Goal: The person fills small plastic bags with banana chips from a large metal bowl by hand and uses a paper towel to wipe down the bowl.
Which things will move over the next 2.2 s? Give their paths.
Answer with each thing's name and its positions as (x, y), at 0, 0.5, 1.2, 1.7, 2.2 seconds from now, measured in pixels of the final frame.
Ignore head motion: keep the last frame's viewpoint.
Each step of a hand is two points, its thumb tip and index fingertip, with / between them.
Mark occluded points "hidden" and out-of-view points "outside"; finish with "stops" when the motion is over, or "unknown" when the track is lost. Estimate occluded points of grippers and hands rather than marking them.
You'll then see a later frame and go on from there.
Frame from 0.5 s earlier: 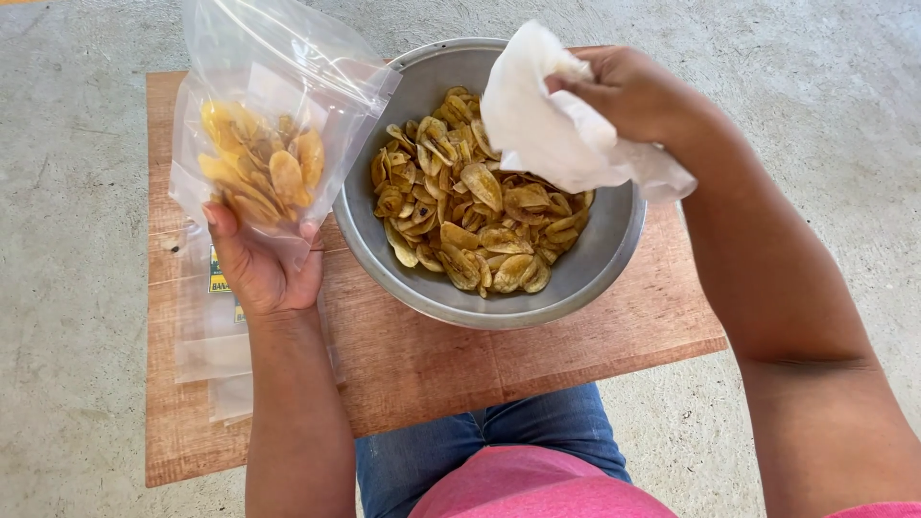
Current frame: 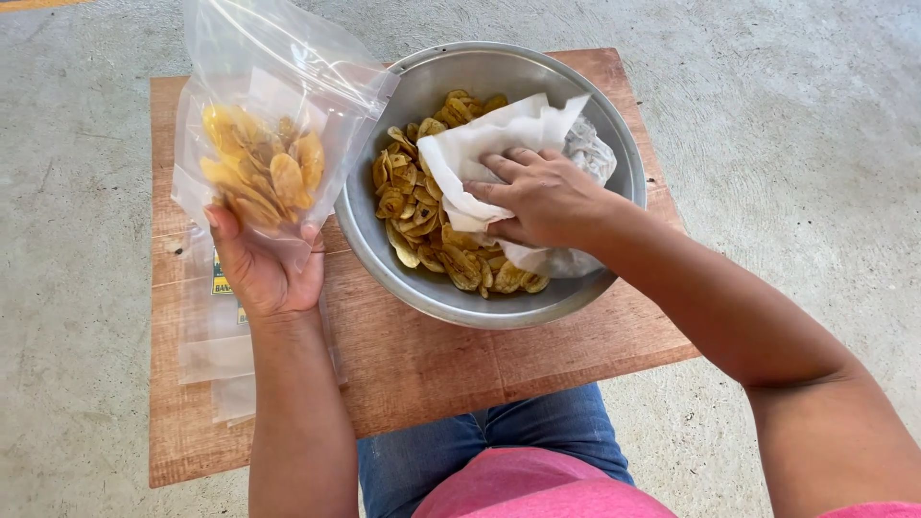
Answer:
white paper towel: (511, 158) (543, 171) (509, 182) (535, 166) (555, 127)
right hand: (484, 230)/(473, 181) (518, 167)/(501, 142) (486, 246)/(459, 201) (509, 162)/(501, 128) (529, 118)/(526, 104)

